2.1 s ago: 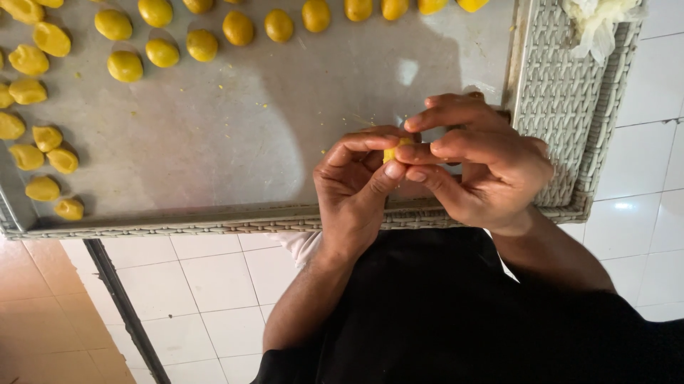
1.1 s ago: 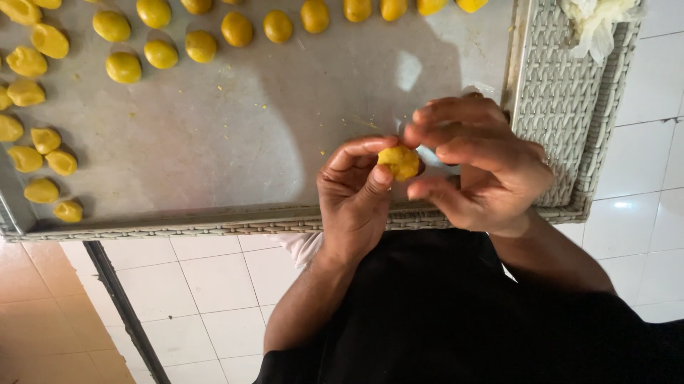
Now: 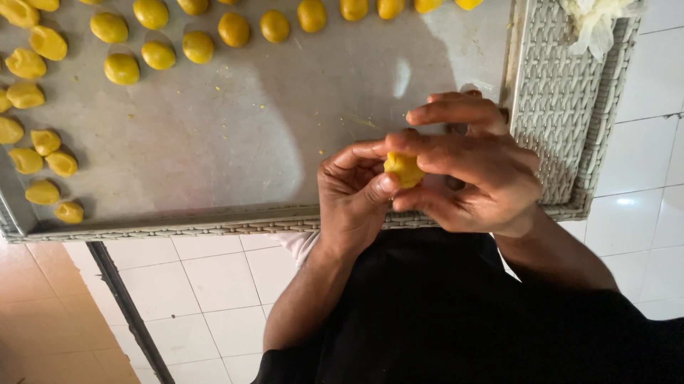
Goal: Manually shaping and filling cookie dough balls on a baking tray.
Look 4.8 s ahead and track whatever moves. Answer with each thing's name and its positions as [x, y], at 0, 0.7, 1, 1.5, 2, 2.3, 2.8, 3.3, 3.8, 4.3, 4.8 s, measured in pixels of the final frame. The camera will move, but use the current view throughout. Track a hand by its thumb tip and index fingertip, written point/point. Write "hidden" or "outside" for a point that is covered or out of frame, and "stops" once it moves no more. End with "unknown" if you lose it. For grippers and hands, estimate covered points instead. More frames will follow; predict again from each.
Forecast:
yellow dough ball: [404, 170] [398, 170] [397, 176] [400, 175] [397, 169] [400, 172] [402, 173] [401, 180] [398, 178] [407, 173] [416, 194]
left hand: [394, 185]/[392, 149] [382, 175]/[393, 146] [378, 176]/[396, 157] [389, 183]/[409, 154] [397, 185]/[400, 150] [387, 177]/[395, 146] [387, 185]/[390, 150] [385, 186]/[397, 156] [397, 194]/[406, 153] [396, 184]/[411, 145] [404, 204]/[415, 166]
right hand: [386, 200]/[419, 163] [384, 195]/[417, 175] [383, 189]/[417, 186] [382, 184]/[408, 177] [391, 194]/[425, 167] [393, 190]/[429, 159] [386, 199]/[418, 166] [386, 193]/[418, 177] [383, 188]/[415, 174] [388, 192]/[424, 170] [403, 207]/[437, 178]

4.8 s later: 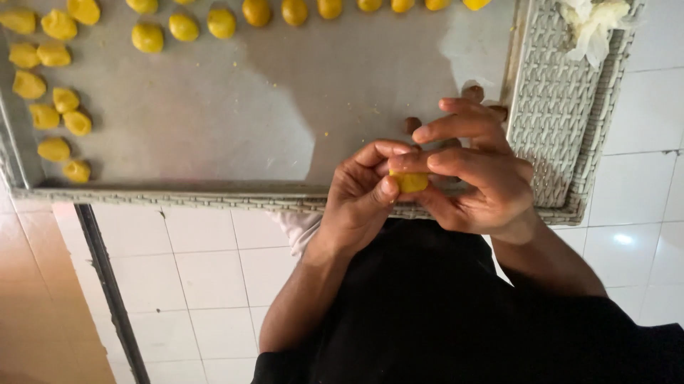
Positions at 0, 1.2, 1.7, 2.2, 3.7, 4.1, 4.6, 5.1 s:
yellow dough ball: [408, 177] [293, 216] [167, 151] [140, 108] [311, 148] [311, 145] [313, 150] hidden
left hand: [396, 185]/[410, 153] [279, 237]/[277, 195] [154, 169]/[150, 132] [120, 125]/[134, 92] [309, 162]/[314, 116] [304, 166]/[318, 109] [272, 147]/[324, 118] [219, 112]/[274, 58]
right hand: [396, 190]/[428, 159] [374, 331]/[360, 313] [337, 290]/[322, 260] [491, 168]/[457, 104] [304, 164]/[315, 137] [307, 164]/[320, 133] [305, 163]/[311, 139] [244, 214]/[194, 112]

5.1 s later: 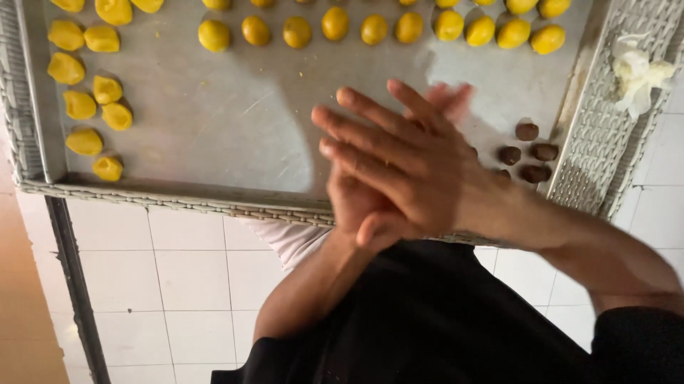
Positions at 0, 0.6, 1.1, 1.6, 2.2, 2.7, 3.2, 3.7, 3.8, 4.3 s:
yellow dough ball: hidden hidden hidden hidden hidden hidden hidden [331, 192] [329, 189] [320, 179]
left hand: [328, 139]/[393, 103] [222, 155]/[345, 80] [227, 146]/[332, 93] [305, 206]/[292, 154] [226, 155]/[297, 117] [214, 158]/[316, 62] [237, 152]/[350, 88] [224, 153]/[323, 68] [210, 153]/[310, 67] [221, 138]/[332, 69]
right hand: [367, 242]/[327, 142] [355, 270]/[305, 168] [348, 276]/[299, 182] [341, 234]/[289, 105] [319, 287]/[263, 177] [318, 297]/[275, 206] [346, 292]/[292, 186] [339, 297]/[295, 206] [334, 288]/[289, 198] [347, 226]/[327, 101]

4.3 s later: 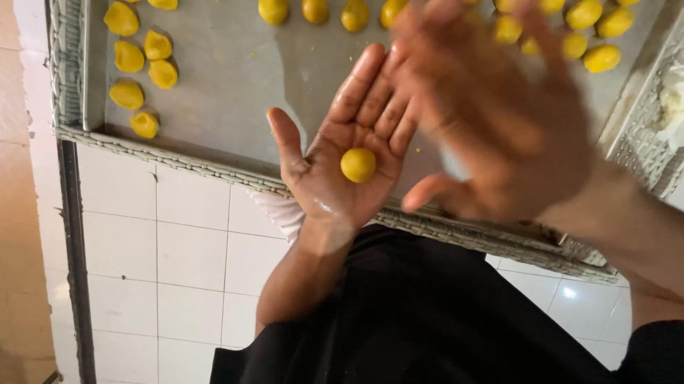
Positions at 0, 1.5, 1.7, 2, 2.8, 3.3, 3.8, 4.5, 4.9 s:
yellow dough ball: [358, 164] hidden hidden [356, 179] [332, 167] hidden hidden hidden hidden
left hand: [271, 108]/[385, 56] [264, 118]/[317, 172] [307, 128]/[338, 103] [243, 117]/[344, 58] [254, 105]/[348, 36] [321, 113]/[302, 107] [340, 128]/[316, 155] [281, 128]/[341, 95] [244, 117]/[342, 39]
right hand: [399, 208]/[390, 82] [368, 295]/[320, 190] [351, 249]/[318, 159] [359, 305]/[309, 210] [366, 265]/[332, 172] [356, 220]/[310, 109] [348, 285]/[292, 194] [358, 282]/[303, 185] [363, 281]/[324, 184]

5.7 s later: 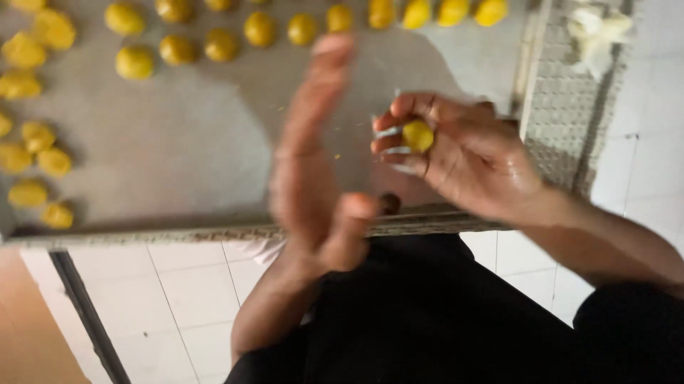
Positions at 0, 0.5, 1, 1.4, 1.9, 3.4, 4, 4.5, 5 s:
yellow dough ball: [417, 135] [446, 61] stops
yellow dough piece: [57, 215] [57, 215] [57, 215] [57, 215] [57, 215] [389, 210] [321, 242] [299, 256] [389, 276]
left hand: [370, 196]/[350, 80] [362, 143]/[331, 74] [349, 132]/[319, 77] [253, 173]/[221, 132] [127, 257]/[107, 243] [336, 182]/[428, 144] [276, 217]/[377, 228] [235, 250]/[285, 153] [322, 272]/[420, 182]
right hand: [449, 107]/[394, 113] [515, 65]/[517, 22] [509, 86]/[495, 61] [368, 111]/[353, 96] [124, 204]/[95, 216] [391, 205]/[459, 99] [330, 234]/[344, 159] [307, 249]/[311, 218] [399, 262]/[477, 133]

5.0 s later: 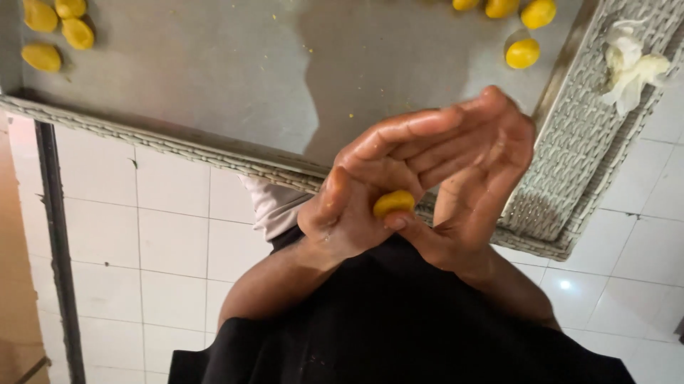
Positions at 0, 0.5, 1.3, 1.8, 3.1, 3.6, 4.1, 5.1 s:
yellow dough piece: [393, 205] [384, 228] [177, 208] [240, 183] [208, 212] [188, 239] [194, 240] [201, 220]
left hand: [339, 173]/[449, 117] [313, 213]/[428, 163] [87, 174]/[182, 139] [142, 205]/[240, 57] [139, 226]/[225, 176] [134, 256]/[190, 211] [136, 258]/[188, 207] [139, 234]/[197, 179]
right hand: [401, 211]/[508, 102] [399, 232]/[448, 124] [234, 211]/[236, 113] [293, 200]/[309, 157] [231, 230]/[223, 173] [214, 246]/[203, 201] [233, 237]/[215, 213] [238, 217]/[223, 194]

